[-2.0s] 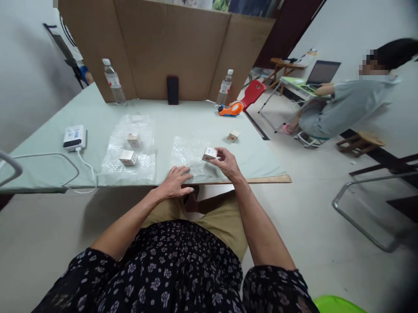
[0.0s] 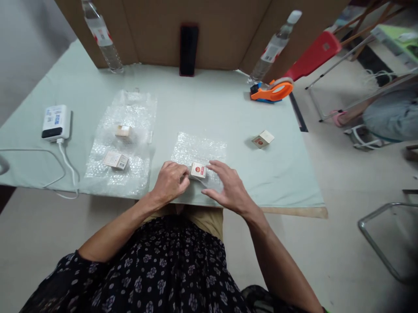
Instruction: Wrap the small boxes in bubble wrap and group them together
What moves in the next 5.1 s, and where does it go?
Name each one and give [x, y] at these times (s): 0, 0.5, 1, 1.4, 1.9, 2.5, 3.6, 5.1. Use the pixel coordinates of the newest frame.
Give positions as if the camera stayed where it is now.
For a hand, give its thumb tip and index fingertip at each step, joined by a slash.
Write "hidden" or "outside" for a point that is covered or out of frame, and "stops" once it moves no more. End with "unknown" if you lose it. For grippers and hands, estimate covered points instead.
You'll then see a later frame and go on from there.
left hand: [184, 175]/[188, 177] [189, 183]/[191, 184] [190, 180]/[191, 181] [194, 172]/[195, 174] [195, 169]/[193, 173] [193, 170]/[192, 171] [176, 169]/[169, 164] [197, 172]/[199, 170]
right hand: [203, 188]/[204, 168] [206, 182]/[205, 171] [205, 176]/[204, 162] [208, 175]/[207, 176] [206, 174]/[206, 176] [211, 174]/[208, 170] [198, 175]/[192, 173] [208, 181]/[226, 165]

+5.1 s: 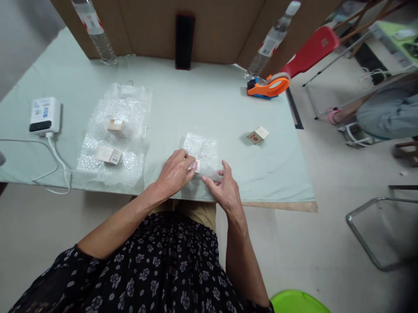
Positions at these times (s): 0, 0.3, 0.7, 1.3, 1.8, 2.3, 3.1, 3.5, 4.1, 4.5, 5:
small white box with red logo: [193, 165] [196, 166] [195, 168] [190, 165] [191, 166] [195, 165] [192, 169] [192, 160] [192, 156] [192, 154] [189, 157]
bubble wrap sheet: [201, 155] [201, 153] [198, 152] [192, 151] [194, 153] [195, 150] [192, 167] [191, 158] stops
left hand: [192, 166]/[193, 165] [192, 166]/[194, 164] [195, 165]/[195, 164] [193, 167]/[191, 149] [192, 167]/[194, 151] [195, 168]/[201, 160] [188, 165]/[192, 157] [191, 165]/[194, 151] [194, 160]/[191, 141] [194, 160]/[192, 140] [193, 158]/[195, 147]
right hand: [202, 175]/[221, 160] [203, 167]/[215, 153] [203, 163]/[214, 148] [198, 171]/[194, 148] [210, 160]/[215, 143] [193, 147]/[201, 150] [192, 178]/[190, 162] [196, 156]/[197, 159] [197, 149]/[194, 150] [195, 149]/[196, 138] [194, 147]/[194, 149]

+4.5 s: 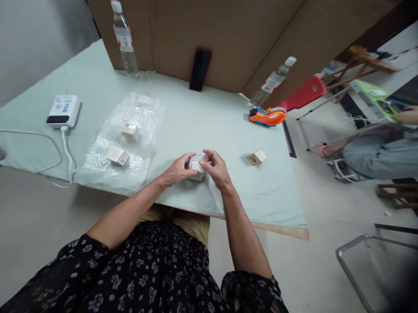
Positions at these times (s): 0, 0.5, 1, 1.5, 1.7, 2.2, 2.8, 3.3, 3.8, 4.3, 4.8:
small white box with red logo: [197, 166] [196, 169] [197, 167] [199, 166] [199, 164] [200, 165] [199, 164] [243, 137] [246, 138] stops
bubble wrap sheet: [197, 166] [196, 168] [197, 167] [198, 166] [198, 164] [199, 165] [199, 164] [242, 137] [245, 138] stops
left hand: [197, 172]/[197, 153] [197, 169]/[199, 160] [197, 164]/[196, 158] [196, 167]/[195, 153] [196, 165]/[193, 152] [196, 163]/[196, 151] [196, 166]/[191, 151] [194, 177]/[198, 166] [195, 178]/[198, 169] [128, 169]/[131, 158] [103, 177]/[111, 174]
right hand: [200, 162]/[202, 152] [199, 160]/[198, 162] [201, 162]/[195, 164] [197, 171]/[197, 158] [196, 170]/[196, 159] [200, 169]/[202, 154] [199, 172]/[200, 159] [240, 142]/[244, 133] [249, 158]/[264, 146] [227, 154]/[230, 146] [119, 164]/[119, 150]

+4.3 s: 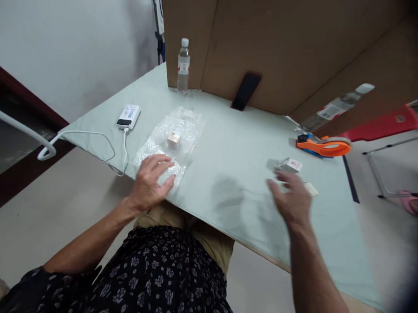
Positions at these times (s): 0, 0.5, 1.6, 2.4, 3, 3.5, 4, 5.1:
small white box with printed text: [160, 159] [159, 157] [314, 226] [284, 206] [234, 201] [237, 201] stops
bubble wrap sheet: [159, 168] [157, 167] [234, 201] [241, 191] [239, 192] [242, 192] [241, 192] [240, 188]
left hand: [172, 175]/[177, 166] [145, 175]/[151, 174] [224, 218]/[221, 222] [227, 208]/[224, 211] [214, 212]/[212, 213] [221, 206]/[222, 209] [224, 205]/[225, 207] [234, 198]/[230, 201]
right hand: [268, 181]/[271, 173] [159, 167]/[161, 155] [307, 229]/[319, 222] [283, 214]/[292, 199] [230, 207]/[233, 193] [233, 208]/[237, 192] [237, 207]/[240, 192] [244, 206]/[242, 208]

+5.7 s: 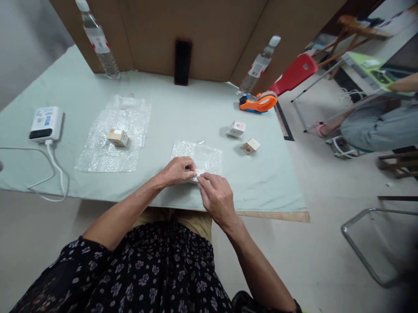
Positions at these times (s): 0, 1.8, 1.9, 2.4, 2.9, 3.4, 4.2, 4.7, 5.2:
bubble wrap sheet: [197, 161] [205, 162] [207, 161] [206, 165] [202, 165] [202, 166] [200, 162] stops
left hand: [194, 173]/[193, 175] [190, 178]/[196, 181] [192, 175]/[196, 181] [193, 178]/[196, 178] [194, 179]/[197, 178] [194, 180]/[199, 177] [195, 179]/[206, 167] [195, 179]/[198, 163] [198, 176]/[199, 174]
right hand: [202, 185]/[195, 181] [205, 181]/[197, 182] [206, 182]/[197, 182] [211, 181]/[224, 172] [207, 176]/[214, 163] [210, 175]/[210, 177] [205, 177]/[201, 174] [200, 180]/[197, 175] [208, 176]/[198, 175]

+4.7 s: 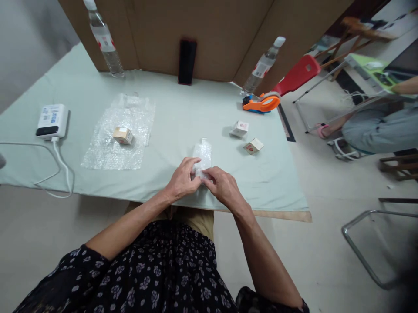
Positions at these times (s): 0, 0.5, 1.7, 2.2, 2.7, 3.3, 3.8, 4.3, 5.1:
small white box with printed text: [201, 176] [204, 177] [204, 175] [201, 173] [200, 173] [200, 172] [199, 172] [198, 171] [206, 159]
bubble wrap sheet: [202, 161] [203, 160] [205, 173] [202, 172] [200, 172] [200, 172] [199, 172] [198, 170] [205, 160]
left hand: [199, 177]/[202, 162] [202, 175]/[202, 173] [200, 174]/[197, 161] [199, 171]/[201, 166] [201, 173]/[197, 155] [201, 175]/[198, 153] [199, 170]/[196, 154] [197, 167]/[197, 153] [203, 155]/[201, 142]
right hand: [204, 179]/[200, 174] [211, 175]/[202, 173] [209, 173]/[205, 174] [202, 176]/[202, 168] [200, 176]/[201, 166] [202, 155]/[203, 159] [204, 167]/[200, 168] [200, 170]/[199, 164] [234, 183]/[233, 177]

